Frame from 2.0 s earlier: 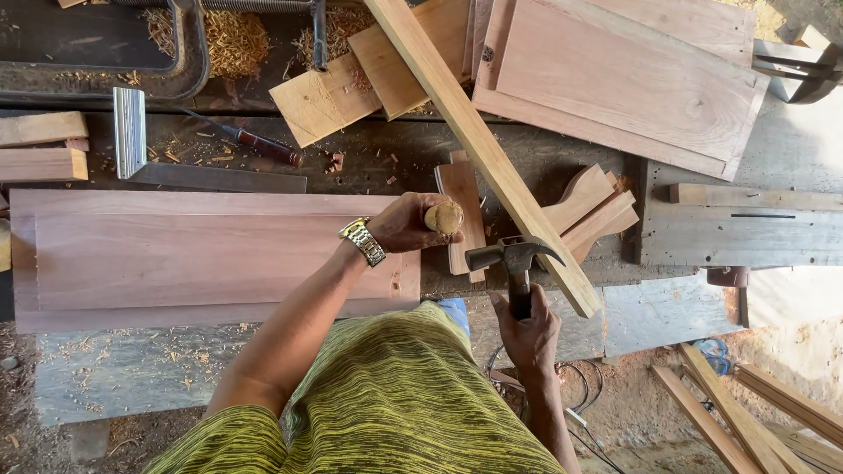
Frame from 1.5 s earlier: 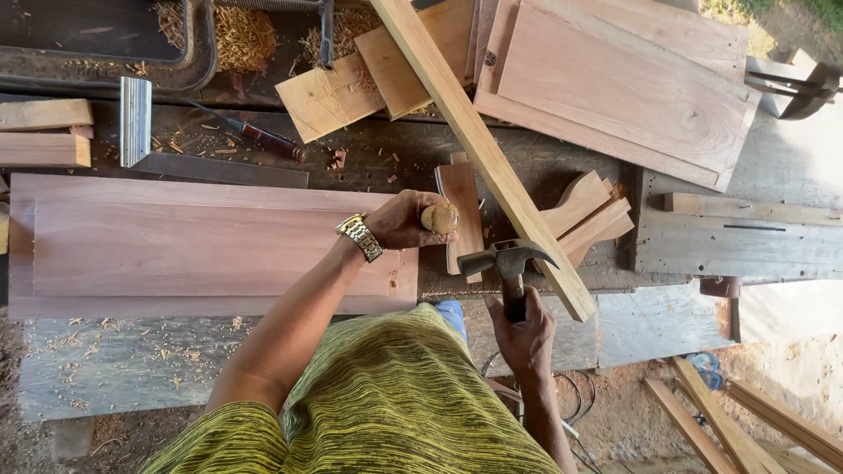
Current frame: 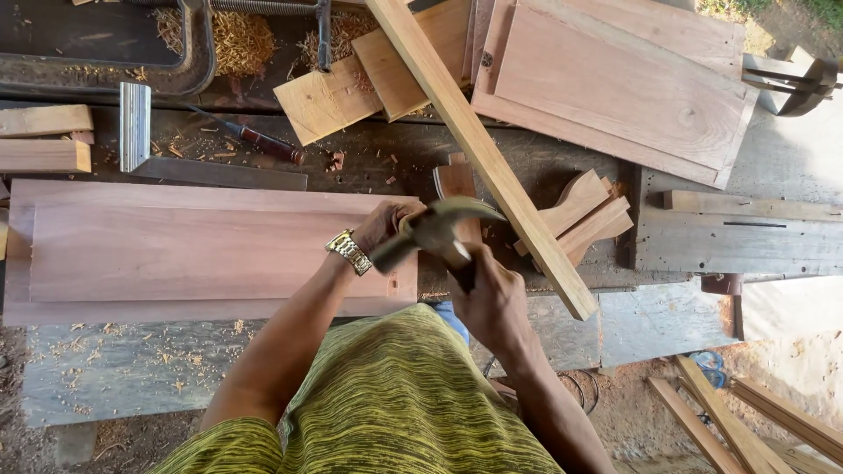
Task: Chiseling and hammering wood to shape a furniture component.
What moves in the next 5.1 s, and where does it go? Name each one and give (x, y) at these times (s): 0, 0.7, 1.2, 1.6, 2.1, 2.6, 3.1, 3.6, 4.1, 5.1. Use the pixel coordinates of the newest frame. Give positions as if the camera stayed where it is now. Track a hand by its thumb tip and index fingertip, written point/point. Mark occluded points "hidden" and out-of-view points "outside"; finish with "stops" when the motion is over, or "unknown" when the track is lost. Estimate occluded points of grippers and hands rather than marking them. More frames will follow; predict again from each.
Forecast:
claw hammer: (441, 237) (465, 245) (498, 257) (495, 260) (514, 274) (519, 271) (520, 265) (514, 270) (512, 271) (499, 263)
wide chisel with pale wooden handle: (408, 221) (416, 191) (433, 198) (442, 208) (393, 179) (369, 165) stops
narrow chisel with red handle: (256, 138) (256, 138) (256, 138) (256, 138) (256, 138) (251, 131) (310, 143) (415, 185) (412, 188) (408, 195)
left hand: (424, 236)/(419, 229) (421, 204)/(417, 200) (443, 220)/(424, 216) (438, 227)/(439, 209) (405, 188)/(414, 171) (278, 152)/(279, 141) (331, 154)/(323, 148) (440, 204)/(425, 201) (440, 203)/(422, 202) (440, 211)/(421, 210)
right hand: (458, 277)/(467, 259) (460, 275)/(474, 260) (481, 278)/(492, 276) (477, 279)/(489, 275) (493, 297)/(504, 285) (501, 293)/(511, 284) (499, 283)/(509, 277) (492, 286)/(508, 289) (492, 288)/(507, 291) (479, 277)/(495, 276)

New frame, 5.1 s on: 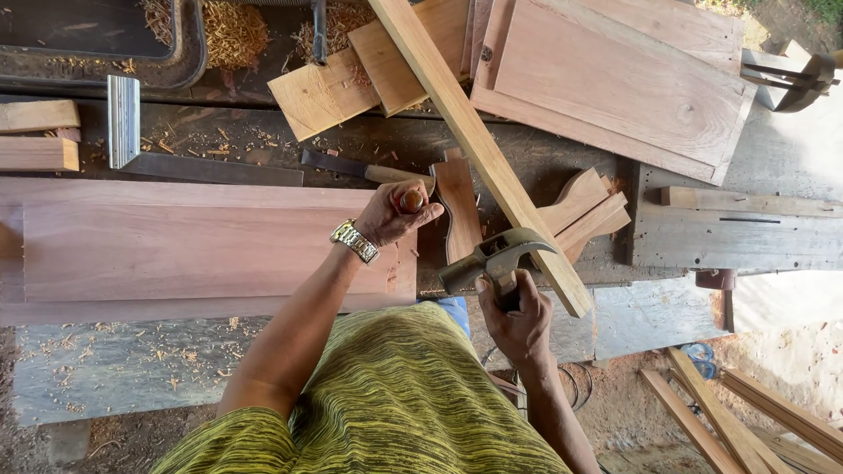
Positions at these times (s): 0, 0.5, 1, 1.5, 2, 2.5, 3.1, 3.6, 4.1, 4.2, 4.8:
claw hammer: (501, 267) (437, 225) (434, 219) (463, 224) (460, 227) (513, 275) (450, 227) (455, 227) (428, 232) (435, 215) (469, 226)
narrow chisel with red handle: (410, 200) (393, 212) (388, 208) (402, 209) (403, 211) (401, 217) (400, 216) (401, 215) (390, 222) (387, 202) (400, 217)
left hand: (440, 214)/(420, 213) (422, 232)/(413, 218) (424, 222)/(414, 218) (428, 222)/(417, 220) (430, 226)/(415, 222) (429, 224)/(413, 226) (427, 227)/(412, 223) (420, 214)/(411, 221) (422, 238)/(420, 218) (413, 225)/(414, 215) (425, 222)/(412, 223)
right hand: (481, 282)/(496, 281) (450, 260)/(458, 245) (447, 258)/(459, 233) (466, 259)/(476, 242) (463, 265)/(476, 248) (466, 262)/(478, 240) (458, 262)/(470, 244) (460, 264)/(472, 246) (446, 270)/(456, 248) (450, 268)/(463, 243) (467, 264)/(480, 246)

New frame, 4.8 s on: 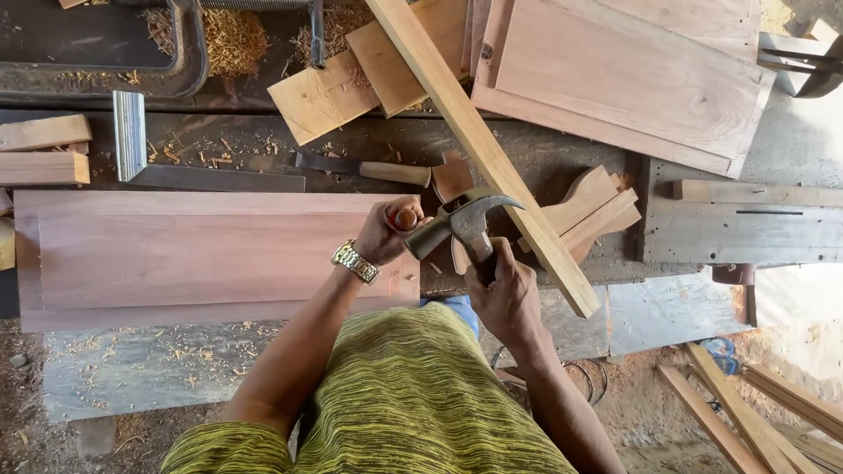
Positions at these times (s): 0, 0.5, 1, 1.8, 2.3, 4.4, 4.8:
claw hammer: (472, 229) (498, 278) (473, 229) (515, 276) (511, 261) (533, 287) (534, 284)
wide chisel with pale wooden handle: (364, 167) (364, 167) (364, 167) (364, 167) (392, 176) hidden (383, 126)
narrow chisel with red handle: (403, 219) (400, 223) (397, 204) (309, 168) (322, 183) stops
metal try square: (165, 169) (165, 169) (165, 169) (165, 169) (165, 169) (136, 178) (423, 97)
left hand: (429, 223)/(415, 225) (432, 230)/(416, 233) (430, 214)/(414, 214) (344, 177)/(350, 160) (413, 181)/(420, 163) (96, 158)/(84, 157) (368, 97)/(350, 88)
right hand: (470, 267)/(483, 249) (469, 277)/(481, 264) (474, 267)/(485, 257) (499, 306)/(509, 296) (493, 289)/(506, 281) (516, 307)/(528, 306) (518, 306)/(529, 310)

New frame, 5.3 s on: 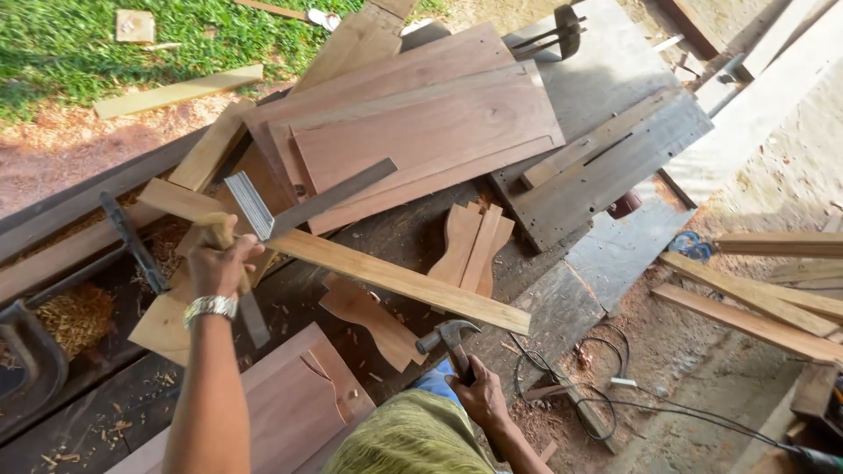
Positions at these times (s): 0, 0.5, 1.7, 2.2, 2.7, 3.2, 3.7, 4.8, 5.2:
claw hammer: (456, 349) (460, 351) (432, 311) (448, 286) (477, 313) (476, 328) (483, 331) (473, 330) (441, 343)
wide chisel with pale wooden handle: (237, 279) (274, 324) (379, 376) (383, 382) (394, 354) (399, 351) (390, 347) (377, 337) (372, 339)
left hand: (250, 238)/(237, 223) (298, 321)/(287, 318) (394, 379)/(378, 365) (402, 377)/(396, 371) (424, 350)/(414, 338) (427, 354)/(414, 335) (416, 344)/(415, 325) (400, 317)/(402, 306) (396, 314)/(398, 312)
right hand: (448, 377)/(463, 371) (446, 381)/(455, 379) (445, 331)/(453, 292) (458, 310)/(469, 280) (462, 333)/(471, 326) (464, 353)/(470, 346) (469, 356)/(476, 348) (460, 349)/(464, 327) (437, 362)/(439, 320)

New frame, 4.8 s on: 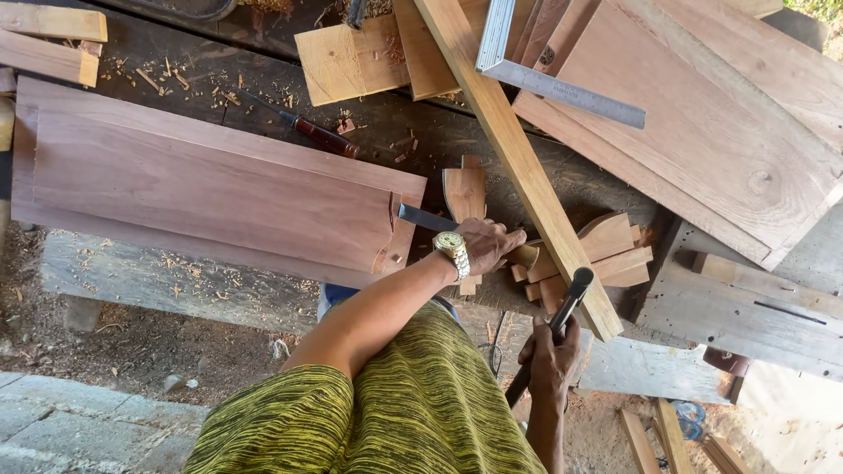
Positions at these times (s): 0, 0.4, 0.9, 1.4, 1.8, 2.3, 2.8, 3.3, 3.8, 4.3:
claw hammer: (562, 316) (528, 300) (526, 296) (527, 293) (525, 293) (536, 295) (542, 305) (546, 309) (552, 309) (522, 296)
wide chisel with pale wooden handle: (472, 237) (468, 235) (465, 235) (463, 234) (462, 233) (459, 225) (466, 241) stops
left hand: (510, 242)/(519, 236) (512, 239)/(511, 237) (509, 240)/(507, 239) (509, 237)/(501, 244) (506, 237)/(502, 239) (489, 235)/(496, 232) (506, 260)/(511, 244) (510, 247)/(510, 243) (500, 264)/(501, 246) (508, 240)/(503, 242)
right hand: (538, 319)/(554, 305) (512, 311)/(544, 280) (513, 306)/(546, 278) (511, 309)/(545, 276) (511, 311)/(545, 277) (515, 310)/(550, 280) (518, 317)/(558, 294) (523, 319)/(562, 297) (528, 318)/(565, 295) (505, 309)/(540, 281)

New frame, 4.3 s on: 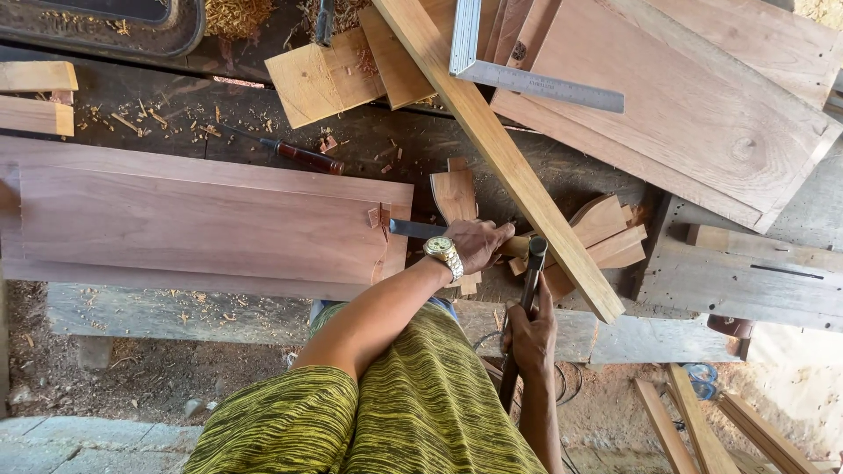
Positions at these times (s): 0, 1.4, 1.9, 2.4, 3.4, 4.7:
claw hammer: (528, 290) (558, 289) (534, 283) (545, 286) (548, 276) (526, 266)
wide chisel with pale wooden handle: (461, 237) (456, 236) (454, 232) (460, 241) (461, 218) (460, 217)
left hand: (507, 234)/(503, 236) (494, 244)/(498, 231) (491, 241)/(497, 231) (492, 265)/(503, 243) (499, 227)/(507, 216) (502, 221)/(505, 216)
right hand: (513, 305)/(544, 273) (534, 306)/(566, 274) (516, 310)/(549, 269) (526, 306)/(561, 267) (529, 291)/(561, 264) (524, 288)/(548, 258)

